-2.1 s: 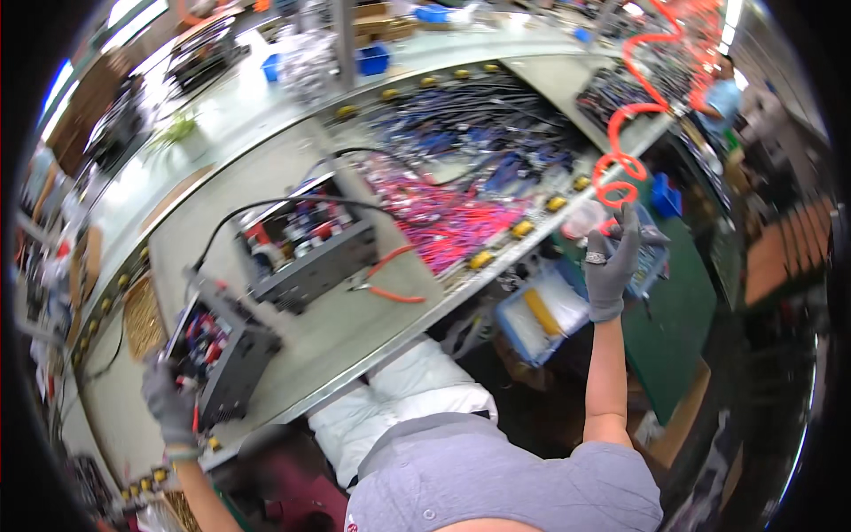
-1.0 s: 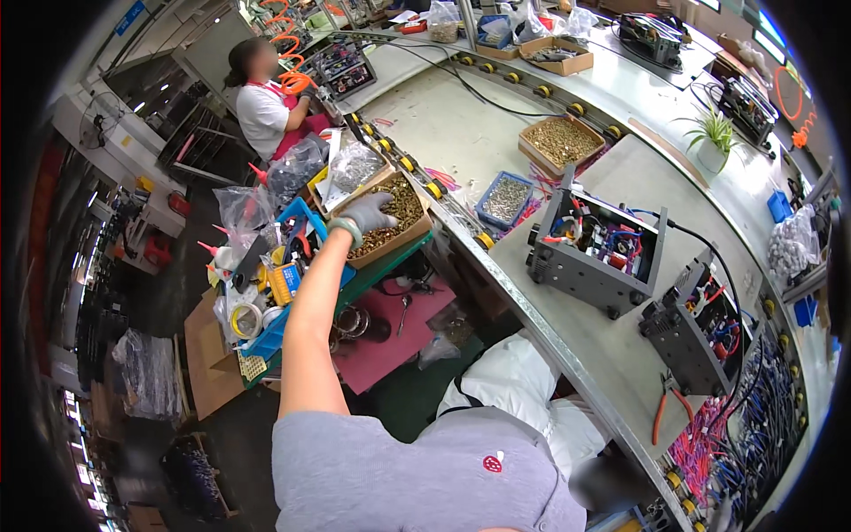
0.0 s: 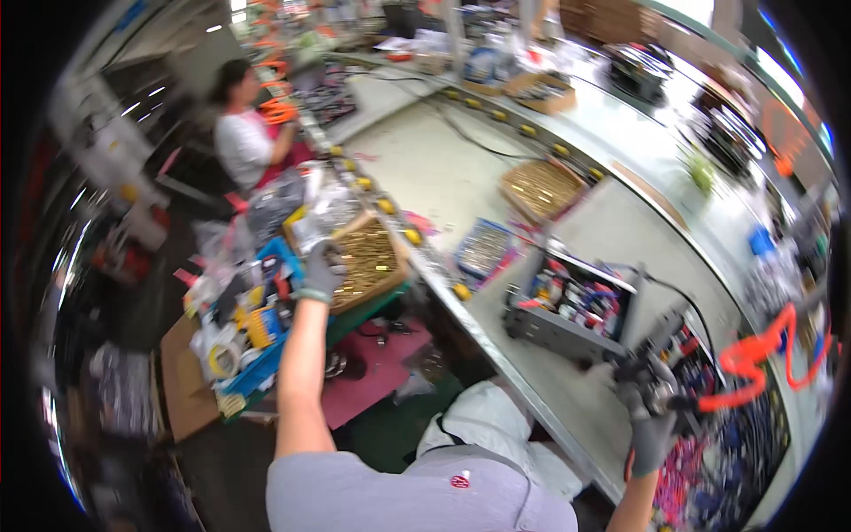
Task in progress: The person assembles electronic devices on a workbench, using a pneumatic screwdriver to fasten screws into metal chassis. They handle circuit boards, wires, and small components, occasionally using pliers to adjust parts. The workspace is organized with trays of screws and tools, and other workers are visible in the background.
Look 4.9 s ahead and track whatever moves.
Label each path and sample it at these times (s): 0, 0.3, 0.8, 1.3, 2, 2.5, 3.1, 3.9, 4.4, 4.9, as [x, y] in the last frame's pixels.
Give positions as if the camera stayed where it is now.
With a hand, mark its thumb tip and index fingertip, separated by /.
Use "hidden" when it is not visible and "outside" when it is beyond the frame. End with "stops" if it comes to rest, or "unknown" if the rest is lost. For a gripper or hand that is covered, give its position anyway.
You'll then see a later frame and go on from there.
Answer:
pneumatic screwdriver with orange hose: [660, 394] [652, 400] [663, 405] [677, 411] [692, 434] [663, 338] [659, 314] [658, 315] [660, 314] [690, 278]
left hand: [328, 240]/[329, 247] [340, 246]/[346, 251] [460, 342]/[471, 341] [598, 357]/[609, 378] [596, 364]/[597, 386] [529, 258]/[536, 257] [568, 275]/[558, 284] [543, 293]/[546, 285] [564, 287]/[555, 281] [566, 283]/[558, 279]
right hand: [634, 388]/[652, 361] [631, 375]/[639, 354] [615, 354]/[618, 341] [676, 406]/[676, 381] [691, 420]/[705, 396] [676, 328]/[662, 302] [650, 307]/[645, 291] [649, 308]/[641, 289] [641, 313]/[637, 289] [651, 261]/[667, 247]

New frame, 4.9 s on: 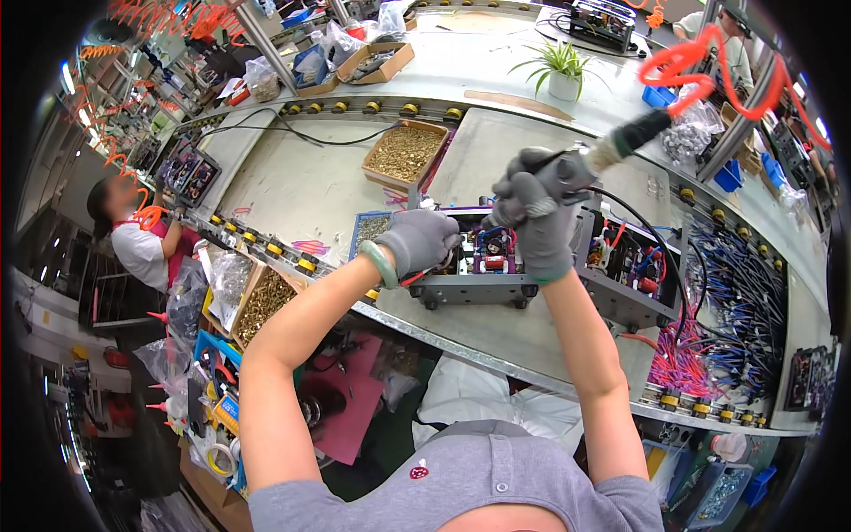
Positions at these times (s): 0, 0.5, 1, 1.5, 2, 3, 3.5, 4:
pneumatic screwdriver with orange hose: [569, 172] [495, 152] [448, 146] [606, 320] [628, 338] [649, 325] [625, 276] [609, 251]
left hand: [453, 239]/[446, 238] [457, 235]/[450, 235] [372, 271]/[382, 269] [458, 319]/[481, 324] [479, 312]/[504, 319] [478, 262]/[466, 257] [451, 274]/[439, 271] [438, 280]/[432, 275]
right hand: [514, 177]/[527, 154] [448, 183]/[455, 166] [422, 188]/[428, 167] [549, 341]/[569, 273] [582, 344]/[596, 276] [629, 326]/[635, 266] [587, 274]/[601, 223] [568, 249]/[580, 209]

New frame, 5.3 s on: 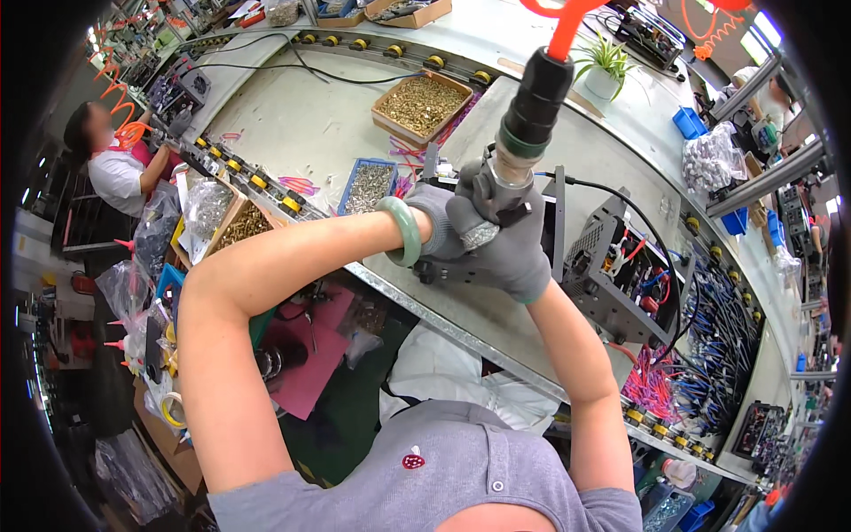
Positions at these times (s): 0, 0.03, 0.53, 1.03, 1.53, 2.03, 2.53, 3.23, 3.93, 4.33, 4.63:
pneumatic screwdriver with orange hose: [509, 173] [509, 171] [552, 142] [695, 349] [702, 441] [700, 433] [709, 431] [722, 408] [704, 296] [694, 277] [745, 348]
left hand: [470, 241]/[471, 228] [472, 240]/[474, 227] [477, 209]/[458, 200] [467, 173]/[464, 183] [569, 335]/[575, 350] [594, 327]/[597, 348] [629, 249]/[612, 242] [597, 275]/[590, 270] [596, 278]/[592, 273] [611, 274]/[601, 265] [595, 247]/[608, 246]
right hand: [453, 205]/[468, 183] [453, 203]/[467, 181] [481, 167]/[498, 149] [652, 349]/[671, 297] [683, 438]/[711, 389] [691, 419]/[710, 382] [716, 423]/[722, 397] [720, 396]/[727, 371] [655, 266]/[674, 259] [650, 265]/[666, 253] [708, 319]/[728, 295]

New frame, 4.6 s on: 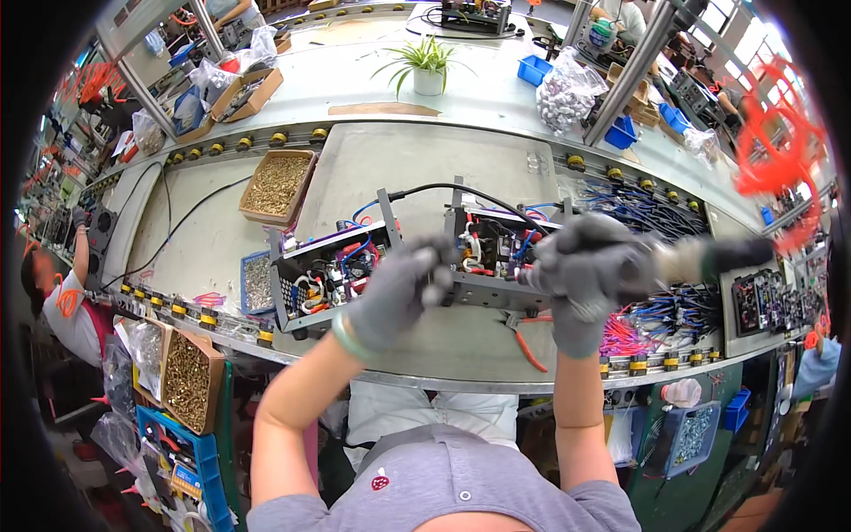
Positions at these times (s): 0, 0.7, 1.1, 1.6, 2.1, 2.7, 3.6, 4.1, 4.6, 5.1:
pneumatic screwdriver with orange hose: [641, 266] [618, 359] [619, 363] [617, 369] [640, 346] [644, 342] [641, 340] [640, 344] [630, 340] [625, 335]
left hand: [433, 251]/[452, 241] [468, 320]/[482, 323] [466, 320]/[482, 330] [457, 315]/[477, 333] [472, 240]/[472, 240] [471, 220]/[475, 218] [459, 220]/[452, 206] [469, 248]/[476, 222] [457, 235]/[458, 226] [472, 248]/[471, 221]
right hand: [566, 264]/[590, 222] [608, 364]/[613, 303] [601, 367]/[606, 306] [610, 388]/[592, 323] [663, 338]/[658, 303] [647, 331]/[639, 300] [637, 330]/[634, 300] [630, 334]/[627, 307] [620, 329]/[618, 302] [618, 323]/[613, 299]

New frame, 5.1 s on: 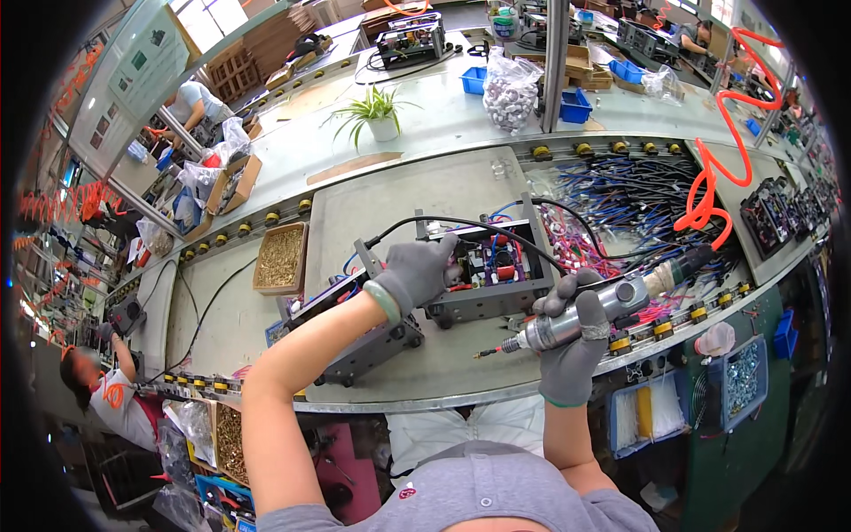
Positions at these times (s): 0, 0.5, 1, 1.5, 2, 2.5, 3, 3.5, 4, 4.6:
pneumatic screwdriver with orange hose: [605, 305] [609, 305] [614, 264] [548, 183] [476, 152] [463, 168] [554, 162] [491, 258] [462, 239] [482, 228]
dark metal chassis with circuit boards: [359, 339] [359, 339] [359, 339] [359, 339] [359, 339] [359, 339] [359, 339] [359, 339] [330, 311] [278, 283]
dark metal chassis with circuit boards: [485, 267] [485, 267] [485, 267] [485, 267] [485, 267] [485, 267] [485, 267] [485, 267] [493, 255] [434, 211]
left hand: [456, 267]/[450, 243] [452, 269]/[446, 256] [457, 260]/[453, 254] [456, 262]/[455, 253] [461, 256]/[464, 247] [461, 258]/[462, 248] [205, 378]/[202, 365] [219, 413]/[217, 416] [309, 298]/[304, 275] [276, 313]/[247, 313]
right hand: [591, 295]/[586, 273] [596, 294]/[592, 273] [595, 243]/[596, 227] [497, 188]/[512, 173] [447, 178]/[457, 164] [438, 198]/[444, 178] [506, 180]/[497, 170] [467, 229]/[463, 228] [443, 235]/[445, 236] [467, 251]/[465, 236]

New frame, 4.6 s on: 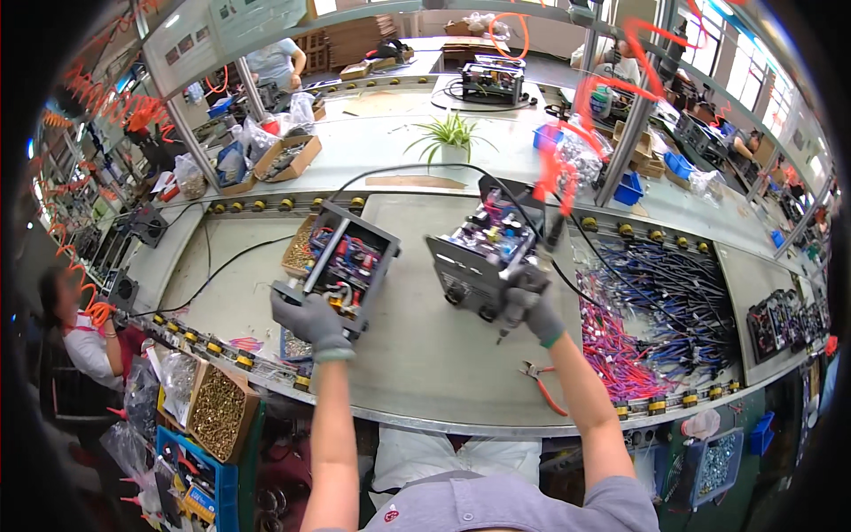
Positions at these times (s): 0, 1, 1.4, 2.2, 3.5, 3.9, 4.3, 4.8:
pneumatic screwdriver with orange hose: [529, 277] [552, 398] [518, 448] [509, 430] [506, 431] [506, 432] [485, 439] [452, 445]
dark metal chassis with circuit boards: [342, 270] [415, 275] stops
dark metal chassis with circuit boards: [489, 249] [539, 265] stops
left hand: [305, 298]/[274, 288] [418, 330]/[381, 307] [360, 331]/[360, 321] [304, 327]/[299, 320] [431, 380]/[426, 372] [401, 359]/[404, 361] [394, 362]/[401, 361] [385, 361]/[393, 373]
right hand: [510, 294]/[511, 280] [516, 404]/[521, 375] [539, 481]/[523, 424] [513, 419]/[498, 410] [508, 422]/[494, 409] [506, 422]/[493, 408] [481, 454]/[476, 413] [451, 462]/[439, 414]

